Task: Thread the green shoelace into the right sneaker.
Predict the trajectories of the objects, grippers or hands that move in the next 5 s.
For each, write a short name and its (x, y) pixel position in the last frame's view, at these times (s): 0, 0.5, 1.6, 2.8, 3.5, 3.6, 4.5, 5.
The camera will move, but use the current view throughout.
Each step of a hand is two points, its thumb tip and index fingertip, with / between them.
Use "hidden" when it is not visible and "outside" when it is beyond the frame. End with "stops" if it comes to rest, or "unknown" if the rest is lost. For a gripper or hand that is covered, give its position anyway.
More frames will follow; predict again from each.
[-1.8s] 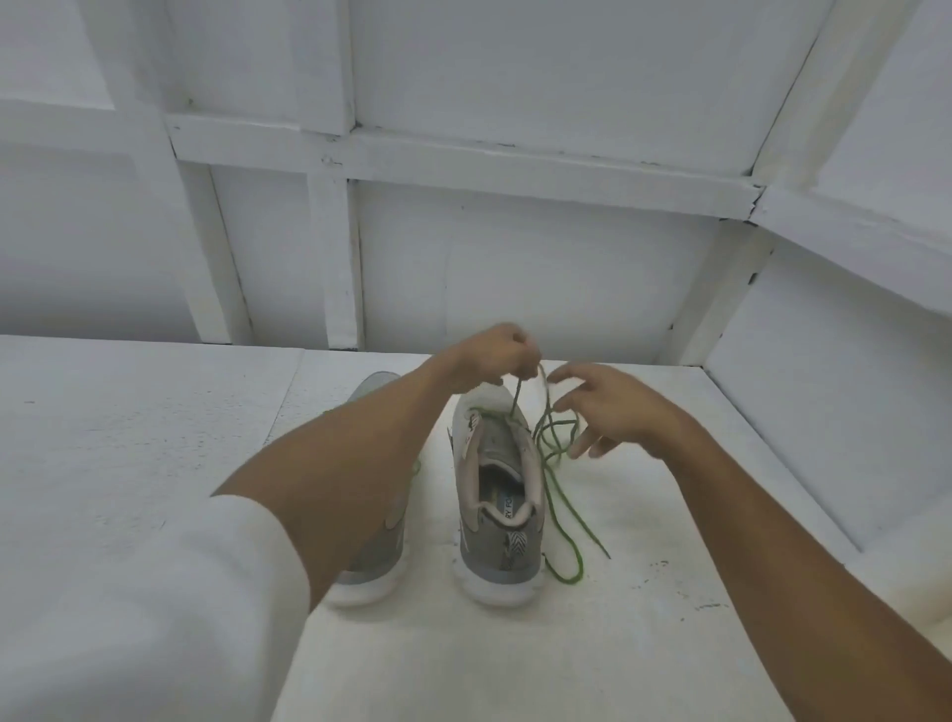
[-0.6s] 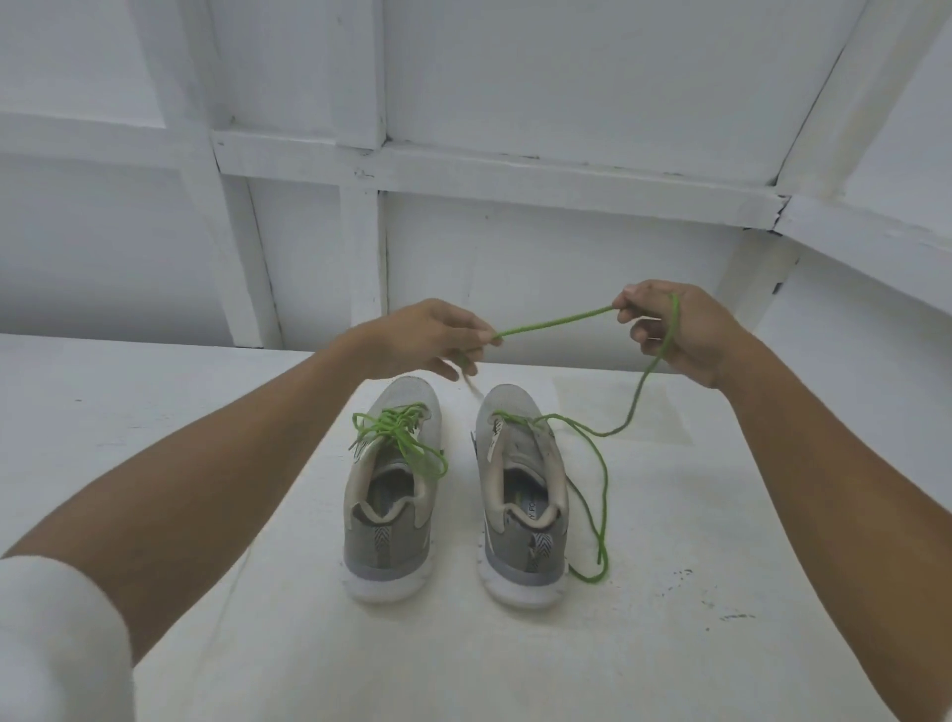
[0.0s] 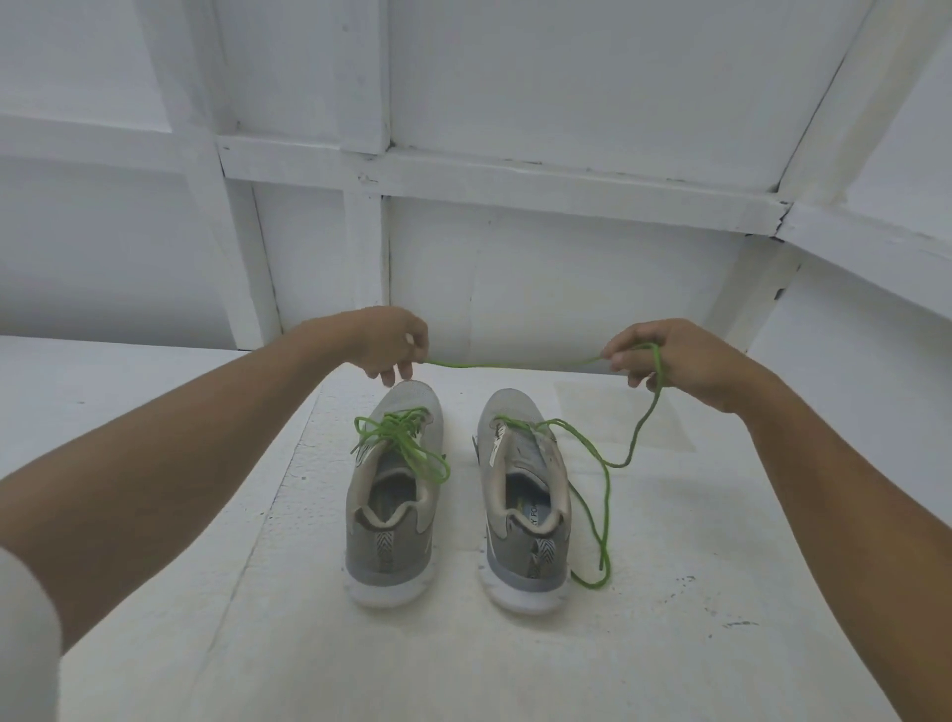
green shoelace: (602, 447) (573, 448) (577, 461) (576, 492) (534, 427) (537, 427) (479, 356) (481, 353)
left hand: (411, 351)/(418, 363) (539, 333)/(509, 323) (498, 422)/(489, 430) (487, 425)/(491, 436) (489, 396)/(491, 386) (487, 425)/(482, 427) (431, 207)/(438, 237) (456, 231)/(461, 257)
right hand: (612, 365)/(607, 363) (559, 361)/(547, 334) (530, 415)/(524, 420) (512, 426)/(504, 431) (549, 448)/(551, 460) stops

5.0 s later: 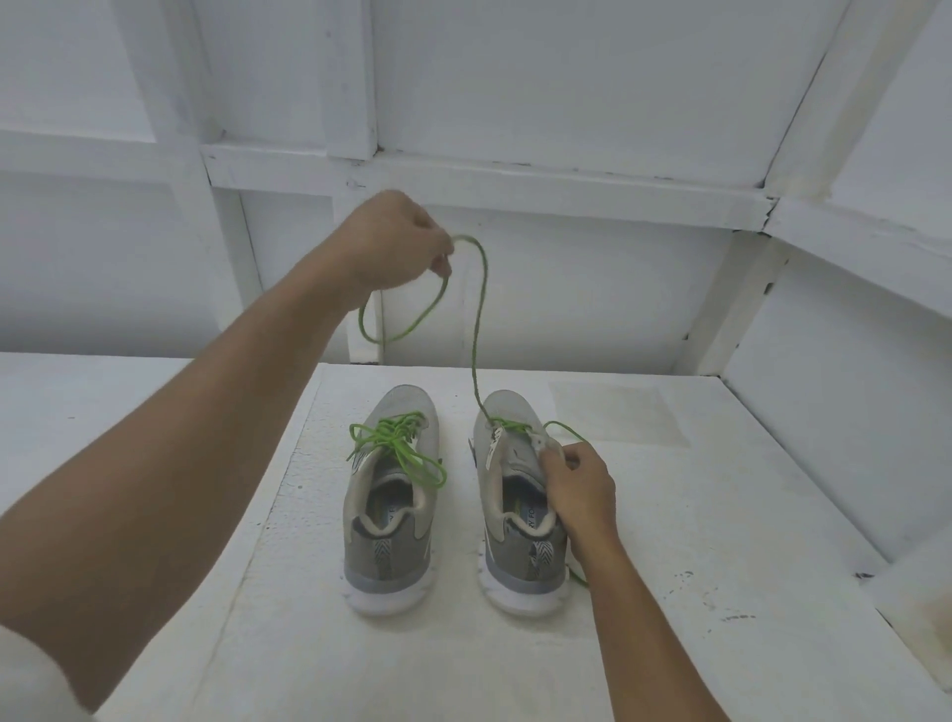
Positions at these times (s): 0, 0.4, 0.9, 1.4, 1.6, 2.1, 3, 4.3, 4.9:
green shoelace: (474, 357) (497, 424) (555, 426) (554, 426) (555, 424) (555, 425) (542, 430) (572, 468) (586, 445)
left hand: (446, 236)/(452, 262) (484, 361)/(497, 362) (517, 416)/(534, 423) (518, 435)/(520, 434) (518, 436)/(519, 435) (516, 434)/(515, 433) (517, 437)/(506, 430) (478, 432)/(483, 434) (492, 424)/(490, 416)
right hand: (549, 445)/(549, 459) (528, 431)/(549, 445) (543, 450)/(540, 453) (551, 454)/(538, 450) (550, 456)/(538, 449) (548, 454)/(537, 450) (563, 431)/(553, 439) (545, 432)/(546, 435) (581, 420)/(579, 428)

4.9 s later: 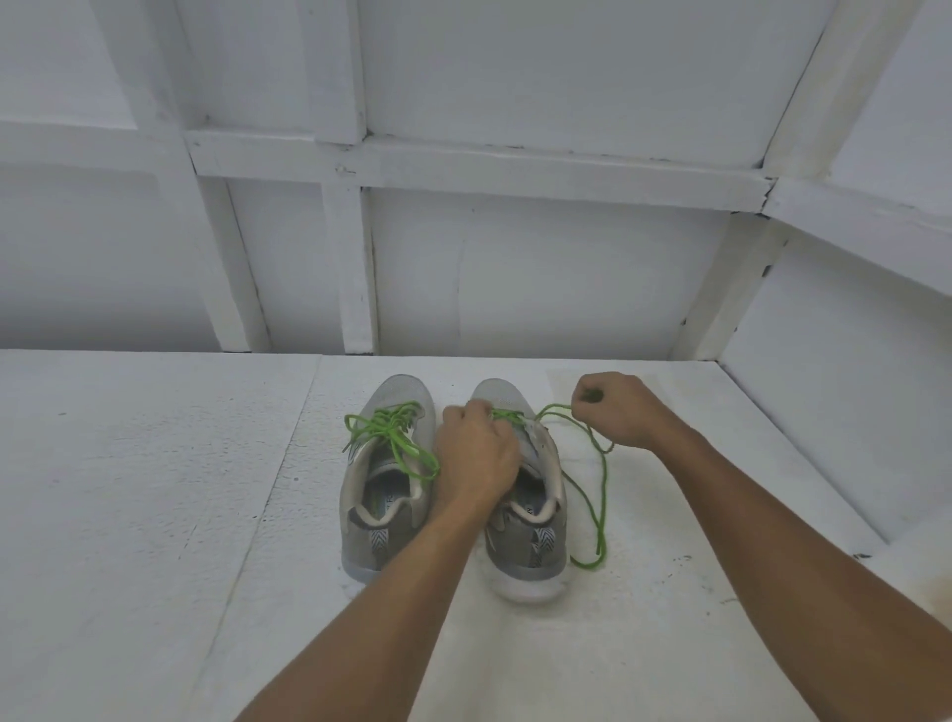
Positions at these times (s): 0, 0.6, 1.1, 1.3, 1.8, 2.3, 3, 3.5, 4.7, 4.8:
green shoelace: (583, 432) (580, 479) (562, 426) (557, 425) (549, 398) (549, 403) (540, 418) (554, 421) (591, 434) (592, 434)
left hand: (488, 412)/(486, 404) (538, 423)/(524, 420) (551, 313)/(535, 314) (553, 334)/(566, 350) (387, 276)/(397, 282) (274, 317)/(280, 331) (519, 244)/(497, 246) (474, 346)/(467, 360) (470, 425)/(472, 431) (470, 425)/(473, 431)
right hand: (578, 407)/(576, 415) (573, 434)/(563, 435) (564, 341)/(567, 372) (576, 275)/(574, 304) (637, 354)/(638, 368) (655, 386)/(665, 411) (530, 295)/(524, 282) (598, 277)/(586, 268) (505, 411)/(501, 419) (505, 411)/(501, 419)

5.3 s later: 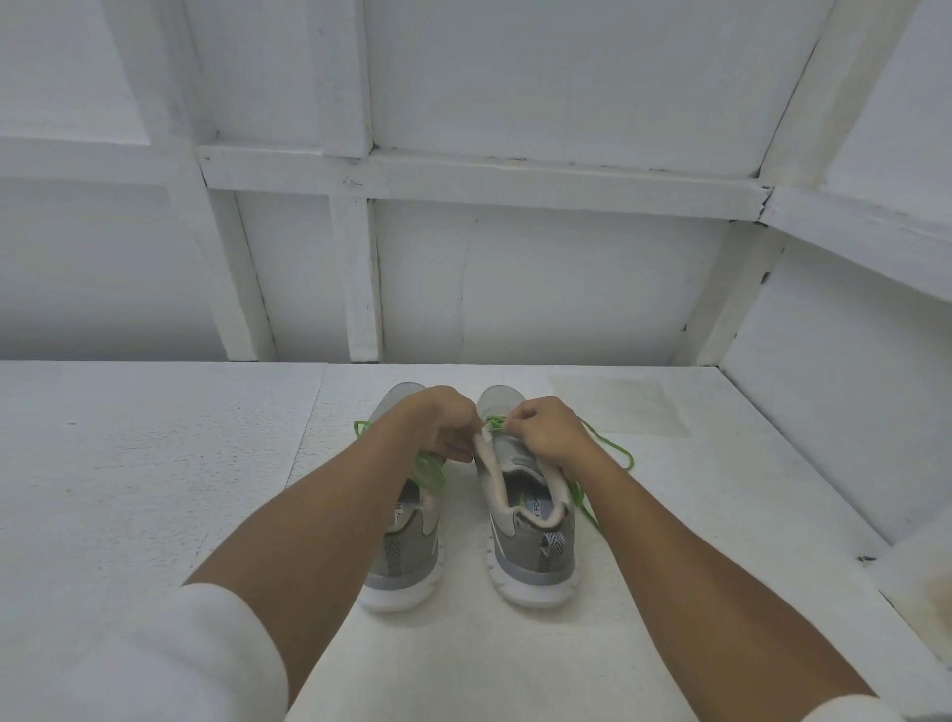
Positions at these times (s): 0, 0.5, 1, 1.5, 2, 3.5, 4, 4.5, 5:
green shoelace: (595, 436) (590, 431) (493, 417) (514, 422) (520, 424) (492, 411) (513, 431) (454, 386) (455, 384)
left hand: (478, 433)/(482, 440) (480, 426)/(486, 436) (300, 220)/(309, 212) (423, 343)/(419, 351) (471, 431)/(475, 417) (542, 324)/(553, 330) (522, 414)/(529, 413) (526, 424)/(535, 424) (532, 430)/(540, 431)
right hand: (507, 423)/(504, 431) (496, 426)/(493, 432) (536, 451)/(569, 445) (542, 456)/(560, 464) (543, 456)/(559, 465) (533, 433)/(546, 444) (547, 435)/(550, 446) (555, 446)/(551, 448) (555, 447)/(549, 449)

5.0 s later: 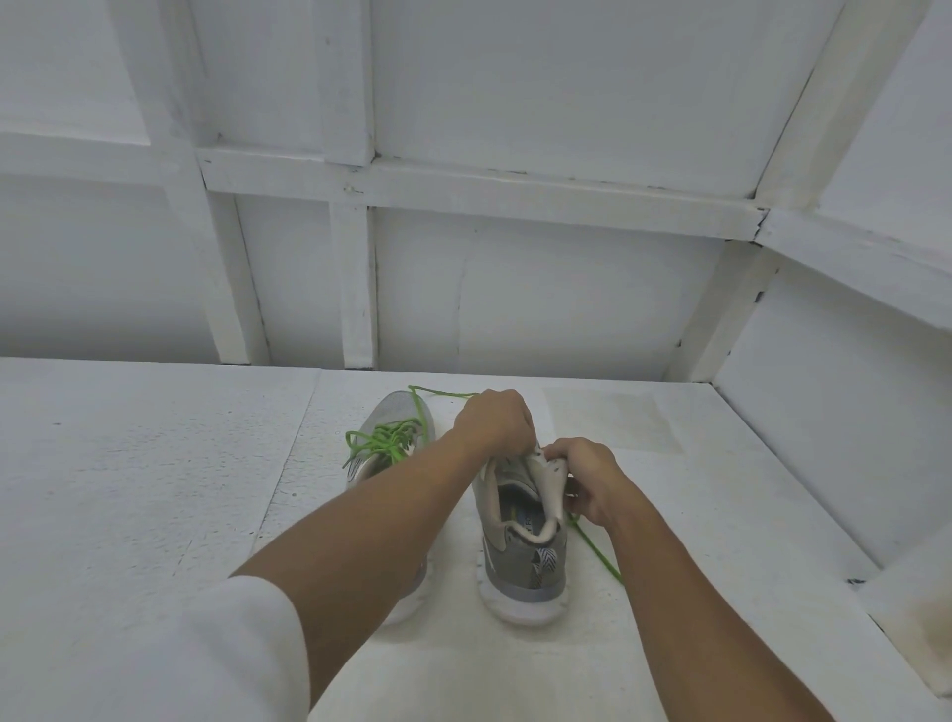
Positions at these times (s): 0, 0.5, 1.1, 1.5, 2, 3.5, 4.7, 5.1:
green shoelace: (449, 395) (451, 395) (566, 484) (550, 439) (553, 454) (572, 414) (561, 449) (565, 447)
left hand: (526, 443)/(533, 443) (527, 441)/(525, 426) (514, 438)/(511, 414) (495, 448)/(483, 434) (484, 441)/(481, 447) (492, 438)/(487, 423) (577, 328)/(569, 334) (583, 290)/(578, 283)
right hand: (548, 461)/(542, 462) (548, 458)/(540, 462) (558, 436)/(546, 441) (681, 299)/(688, 283) (549, 433)/(547, 433) (617, 352)/(609, 350) (559, 401)/(546, 407) (554, 356)/(568, 390)

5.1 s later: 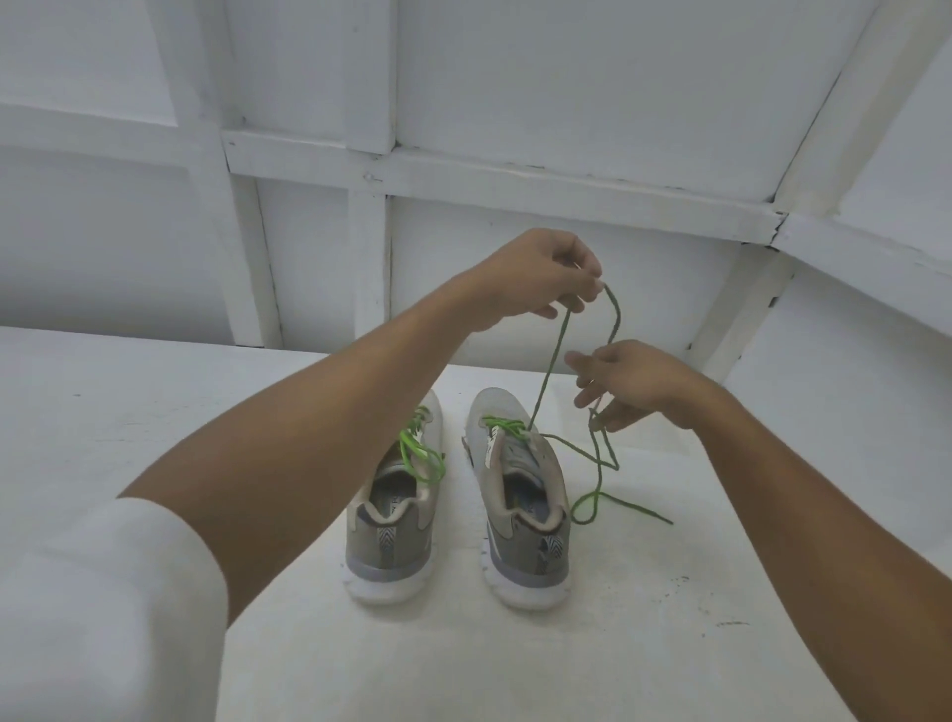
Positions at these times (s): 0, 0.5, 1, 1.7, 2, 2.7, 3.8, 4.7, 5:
green shoelace: (573, 439) (561, 437) (585, 473) (574, 469) (582, 486) (583, 495) (583, 493) (508, 424) (513, 426)
left hand: (598, 284)/(593, 277) (624, 310)/(626, 300) (613, 395)/(607, 402) (501, 430)/(488, 436) (483, 431)/(481, 432) (473, 436)/(478, 434) (478, 435)/(479, 435) (404, 266)/(412, 264) (446, 390)/(445, 395)
right hand: (566, 349)/(577, 384) (590, 309)/(588, 348) (645, 319)/(628, 322) (522, 403)/(518, 416) (523, 421)/(517, 432) (506, 427)/(502, 432) (504, 425)/(501, 431) (538, 458)/(554, 469) (539, 456)/(553, 469)

